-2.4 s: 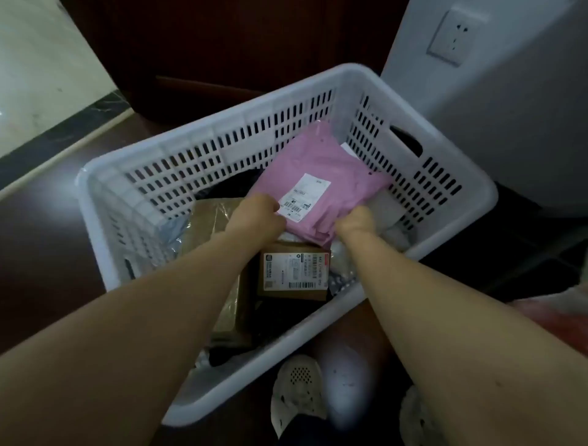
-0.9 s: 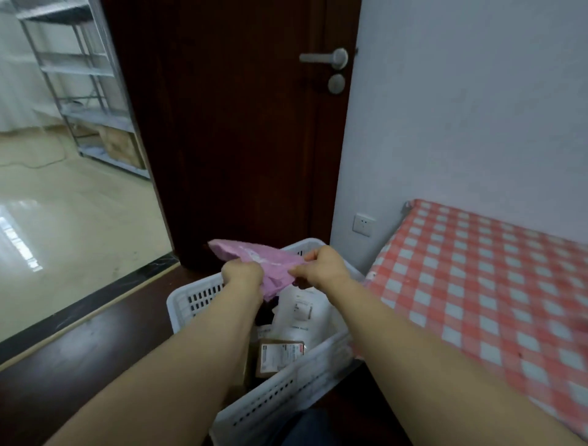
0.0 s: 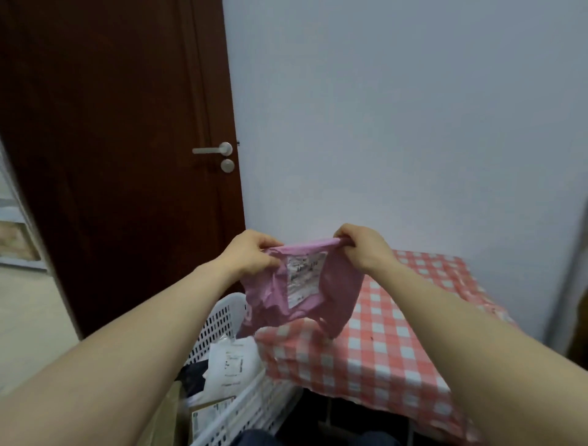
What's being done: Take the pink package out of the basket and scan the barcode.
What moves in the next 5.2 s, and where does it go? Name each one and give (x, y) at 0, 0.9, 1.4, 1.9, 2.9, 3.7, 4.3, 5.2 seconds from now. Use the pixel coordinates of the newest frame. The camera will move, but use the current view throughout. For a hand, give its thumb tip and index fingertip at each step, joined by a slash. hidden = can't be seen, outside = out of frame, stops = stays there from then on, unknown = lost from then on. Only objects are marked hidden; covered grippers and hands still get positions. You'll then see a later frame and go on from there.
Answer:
pink plastic mailer package: (301, 287) (364, 245) (365, 258) (353, 264) (308, 257) (310, 260) (332, 276) (279, 287)
gray corded barcode scanner: hidden (446, 314) (445, 317) (429, 295) (367, 245) (369, 252) (412, 319) (420, 309)
left hand: (278, 265)/(285, 251) (355, 214)/(348, 210) (355, 223)/(346, 221) (338, 226)/(327, 226) (292, 213)/(281, 216) (290, 216)/(276, 222) (312, 234)/(294, 238) (261, 242)/(249, 247)
right hand: (347, 246)/(334, 238) (446, 290)/(447, 284) (452, 328)/(447, 333) (425, 303)/(423, 298) (348, 251)/(357, 251) (355, 258)/(363, 246) (401, 305)/(413, 309) (321, 268)/(333, 250)

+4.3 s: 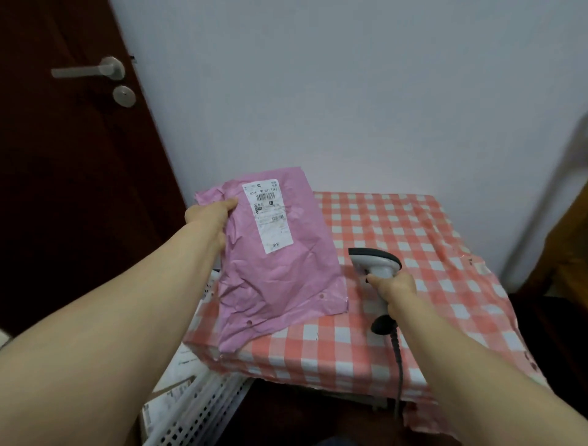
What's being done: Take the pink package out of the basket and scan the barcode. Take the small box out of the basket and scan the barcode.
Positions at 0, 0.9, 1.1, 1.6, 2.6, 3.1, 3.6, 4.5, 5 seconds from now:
pink plastic mailer package: (276, 256) (207, 284) (147, 305) (52, 357) (185, 331) (203, 348) (203, 333) (208, 340) (208, 340)
gray corded barcode scanner: (380, 280) (385, 270) stops
left hand: (241, 200)/(219, 206) (155, 224)/(144, 231) (99, 249)/(94, 250) outside (143, 332)/(140, 334) (167, 346)/(166, 346) (163, 351)/(152, 357) (129, 411)/(93, 390) (131, 412)/(96, 391)
right hand: (368, 276)/(382, 276) (257, 250)/(274, 219) (169, 251)/(178, 198) (53, 303)/(64, 293) (163, 295)/(164, 293) (177, 320)/(176, 309) (181, 346)/(184, 341) (154, 418)/(151, 400) (158, 417)/(156, 404)

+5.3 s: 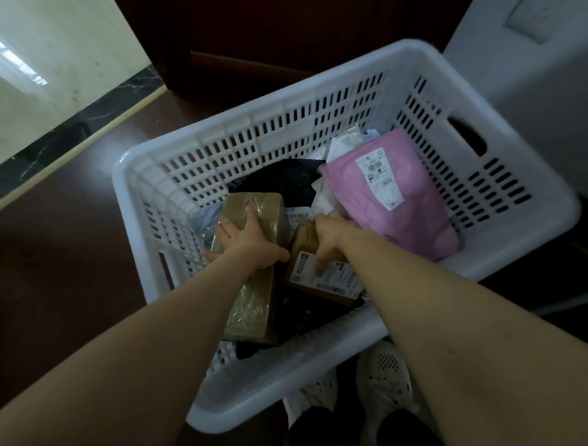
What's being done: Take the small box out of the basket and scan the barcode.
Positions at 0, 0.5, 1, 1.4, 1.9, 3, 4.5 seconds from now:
small cardboard box: (323, 265) (342, 229) hidden hidden hidden hidden hidden
left hand: (288, 255)/(247, 204) (321, 278)/(285, 215) unknown
right hand: (317, 276)/(315, 228) (321, 253)/(358, 178) unknown

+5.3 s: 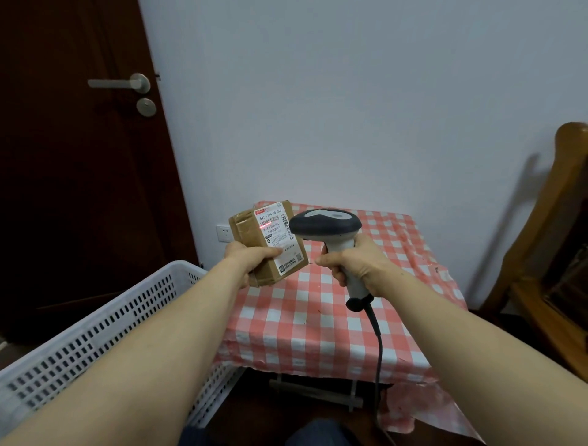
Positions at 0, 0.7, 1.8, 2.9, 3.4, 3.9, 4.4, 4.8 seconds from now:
small cardboard box: (269, 243) (260, 238) (242, 236) (232, 228) (230, 228) (233, 228) (266, 230) (300, 235)
gray corded barcode scanner: (337, 248) (341, 248) (330, 246) (327, 244) (328, 242) (329, 243) (358, 259) (378, 280)
left hand: (283, 253)/(268, 246) (274, 251)/(262, 242) (253, 251)/(245, 242) (245, 244)/(236, 236) (242, 244)/(234, 236) (245, 244)/(236, 235) (273, 238)/(260, 235) (305, 232)/(293, 233)
right hand: (317, 262)/(326, 260) (319, 261)/(330, 260) (309, 259)/(320, 258) (304, 257)/(318, 254) (307, 254)/(320, 253) (306, 254)/(319, 253) (338, 261)/(351, 255) (369, 289)/(375, 283)

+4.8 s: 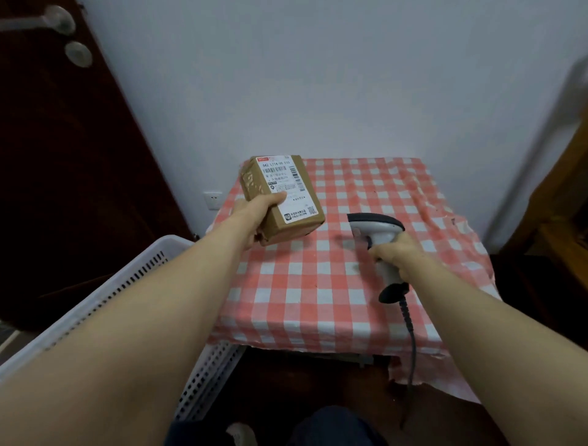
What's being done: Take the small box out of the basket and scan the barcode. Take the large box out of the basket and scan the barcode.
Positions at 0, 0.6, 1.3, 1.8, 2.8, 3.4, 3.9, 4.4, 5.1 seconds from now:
small cardboard box: (282, 199) (287, 207) (76, 258) (66, 329) (154, 380) (146, 377) (139, 378) (131, 388) (131, 388)
large taped cardboard box: hidden hidden hidden (103, 411) (103, 411) (107, 406) (83, 384) (40, 352) (46, 267)
left hand: (287, 195)/(275, 197) (290, 208)/(281, 210) (99, 257)/(110, 258) (10, 359)/(10, 367) (96, 378)/(82, 387) (122, 385)/(56, 403) (98, 367)/(28, 389) (55, 348)/outside (48, 308)/outside
right hand: (372, 255)/(379, 247) (386, 256)/(398, 253) (118, 255)/(141, 241) (70, 329)/(104, 310) (158, 374)/(164, 367) (144, 360)/(146, 360) (140, 359)/(142, 358) (91, 303)/(96, 313) (85, 219)/(139, 252)

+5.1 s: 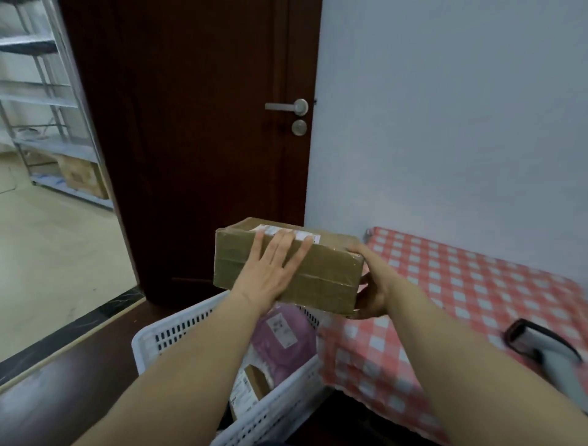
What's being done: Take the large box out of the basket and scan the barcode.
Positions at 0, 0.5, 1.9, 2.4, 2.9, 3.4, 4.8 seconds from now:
large taped cardboard box: (289, 267) (410, 231) (452, 313) (465, 333) (472, 266) (488, 253) (486, 265)
left hand: (276, 295)/(307, 228) (378, 221)/(333, 235) (485, 295)/(472, 256) (477, 330)/(483, 271) (442, 255)/(410, 258) (462, 247)/(456, 266) (482, 265)/(456, 267)
right hand: (339, 245)/(340, 279) (462, 262)/(461, 266) (511, 293)/(494, 224) (510, 339)/(478, 258) (517, 287)/(509, 259) (527, 281)/(505, 276) (522, 280)/(514, 258)

